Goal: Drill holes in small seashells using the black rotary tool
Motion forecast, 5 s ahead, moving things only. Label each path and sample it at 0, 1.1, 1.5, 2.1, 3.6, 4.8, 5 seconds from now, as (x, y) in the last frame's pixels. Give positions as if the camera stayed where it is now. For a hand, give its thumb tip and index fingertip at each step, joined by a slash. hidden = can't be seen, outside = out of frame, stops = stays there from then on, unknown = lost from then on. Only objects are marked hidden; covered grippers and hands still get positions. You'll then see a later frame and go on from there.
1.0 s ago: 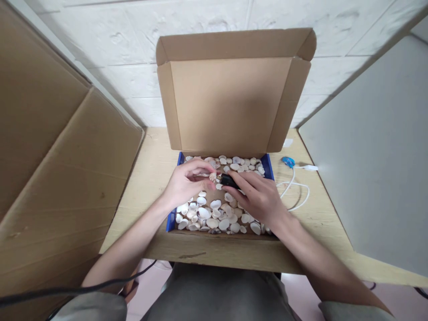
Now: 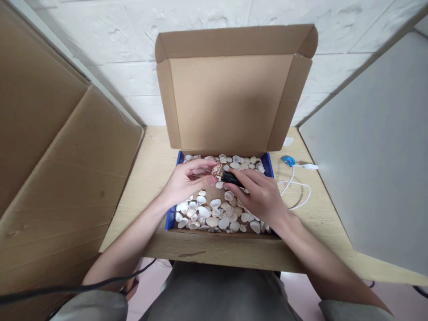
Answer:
black rotary tool: (232, 178) (235, 177) (237, 176) (237, 178) (238, 183) (241, 182) (242, 182)
brown speckled seashell: (217, 171) (208, 166) (208, 165) (208, 168) (211, 171) (213, 173) (213, 175)
left hand: (218, 180)/(219, 166) (213, 173)/(210, 161) (211, 170)/(208, 160) (213, 172)/(211, 161) (215, 178)/(215, 164) (215, 180)/(218, 166) (216, 182)/(219, 168)
right hand: (228, 184)/(229, 172) (230, 182)/(233, 170) (233, 181)/(235, 169) (232, 183)/(233, 173) (235, 186)/(235, 176) (237, 186)/(235, 177) (238, 186)/(237, 176)

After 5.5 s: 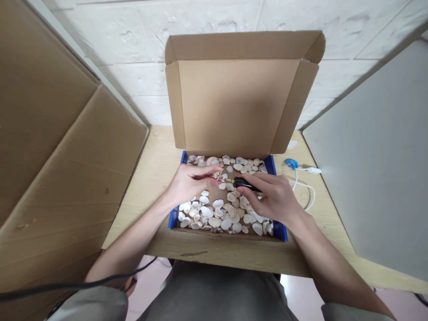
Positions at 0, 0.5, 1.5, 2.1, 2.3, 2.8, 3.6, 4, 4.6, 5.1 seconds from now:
brown speckled seashell: (218, 175) (218, 175) (222, 180) (222, 178) (223, 176) (222, 173) (215, 169) (215, 170) (214, 167) (213, 165)
left hand: (220, 181)/(223, 170) (221, 181)/(223, 168) (225, 186)/(227, 174) (223, 182)/(227, 172) (223, 182)/(227, 171) (223, 180)/(225, 172) (220, 174)/(219, 169) (220, 175)/(223, 169) (220, 174)/(223, 163) (217, 169)/(222, 160)

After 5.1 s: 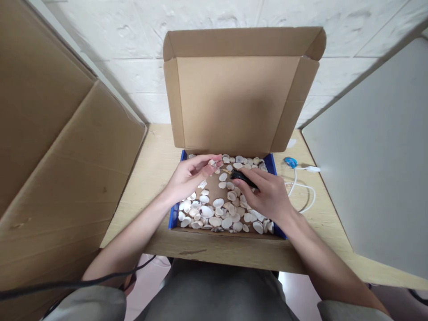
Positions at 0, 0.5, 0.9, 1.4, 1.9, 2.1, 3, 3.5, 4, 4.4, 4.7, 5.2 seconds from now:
black rotary tool: (242, 177) (243, 176) (245, 177) (245, 180) (244, 180) (244, 179) (245, 182) (247, 179) (242, 180) (235, 182) stops
brown speckled seashell: (212, 163) (212, 164) (213, 169) (215, 171) (215, 172) (215, 171) (214, 172) (215, 172) (214, 171) (219, 177) stops
left hand: (216, 167)/(222, 158) (213, 166)/(222, 159) (218, 174)/(223, 163) (218, 179)/(213, 170) (218, 178)/(213, 170) (217, 177)/(212, 168) (216, 180)/(212, 168) (217, 179)/(214, 169) (217, 177)/(212, 170) (224, 186)/(222, 175) stops

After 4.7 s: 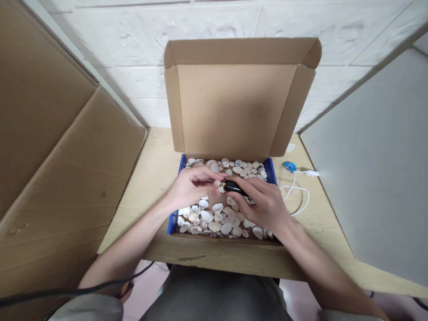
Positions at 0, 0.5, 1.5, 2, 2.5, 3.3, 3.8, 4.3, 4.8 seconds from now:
black rotary tool: (235, 188) (234, 187) (251, 175) (251, 174) (250, 175) (252, 175) (243, 179) stops
brown speckled seashell: (218, 184) (218, 182) (216, 199) (217, 203) stops
pinkish-white ribbed seashell: hidden hidden (203, 167) (203, 167) (203, 167) (208, 167) (209, 169) (208, 169) (211, 172)
left hand: (223, 192)/(221, 180) (223, 190)/(223, 179) (222, 205)/(219, 197) (204, 178)/(204, 176) (203, 181)/(211, 180) (204, 169)/(208, 163) (210, 170)/(218, 165) (210, 172)/(218, 165) (213, 175)/(218, 170)
right hand: (232, 193)/(228, 180) (231, 191)/(230, 179) (245, 175)/(246, 166) (246, 175)/(245, 166) (245, 175)/(243, 167) (246, 175)/(244, 166) (237, 183)/(237, 172) (236, 182)/(238, 167) (236, 183)/(237, 168)

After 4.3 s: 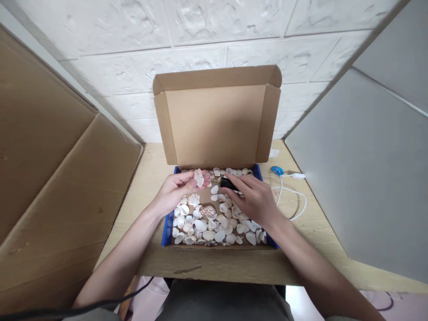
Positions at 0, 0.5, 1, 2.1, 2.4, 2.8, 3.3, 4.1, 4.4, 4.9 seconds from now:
black rotary tool: (230, 185) (230, 185) (230, 187) (230, 187) (230, 189) (225, 194) (226, 192) (230, 186) stops
pinkish-white ribbed seashell: (199, 178) (201, 182) (202, 184) (201, 185) (202, 186) (208, 192) (205, 189) (201, 180) stops
left hand: (200, 181)/(207, 174) (202, 184)/(208, 179) (206, 189)/(208, 179) (206, 191)/(210, 182) (207, 192)/(210, 184) (211, 201)/(213, 186) (209, 196)/(213, 183) (204, 182)/(210, 177) stops
right hand: (225, 189)/(226, 175) (224, 190)/(225, 176) (225, 192)/(225, 179) (227, 193)/(224, 179) (224, 195)/(222, 182) (221, 200)/(218, 185) (222, 197)/(220, 183) (224, 191)/(224, 179) stops

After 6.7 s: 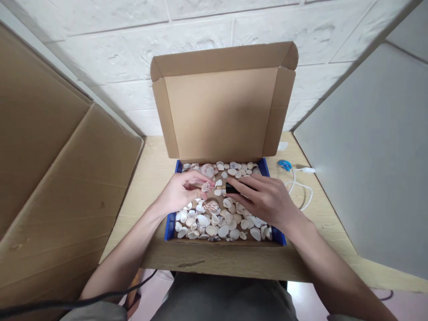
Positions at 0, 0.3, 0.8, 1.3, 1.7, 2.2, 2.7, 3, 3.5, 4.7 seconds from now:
black rotary tool: (236, 189) (236, 188) (236, 188) (237, 189) (238, 188) (237, 187) (228, 194) (228, 194) (228, 192) (236, 182)
left hand: (210, 195)/(210, 184) (210, 196)/(210, 185) (211, 195)/(209, 184) (210, 197)/(209, 185) (210, 196)/(209, 185) (210, 196)/(209, 184) (214, 202)/(213, 190) (214, 203)/(213, 191) (215, 201)/(213, 189) (206, 180)/(213, 172)
right hand: (231, 194)/(229, 182) (232, 193)/(228, 182) (230, 193)/(229, 180) (230, 193)/(229, 181) (231, 192)/(230, 180) (231, 190)/(229, 179) (222, 200)/(222, 185) (221, 199)/(222, 186) (223, 198)/(223, 185) (231, 187)/(229, 174)

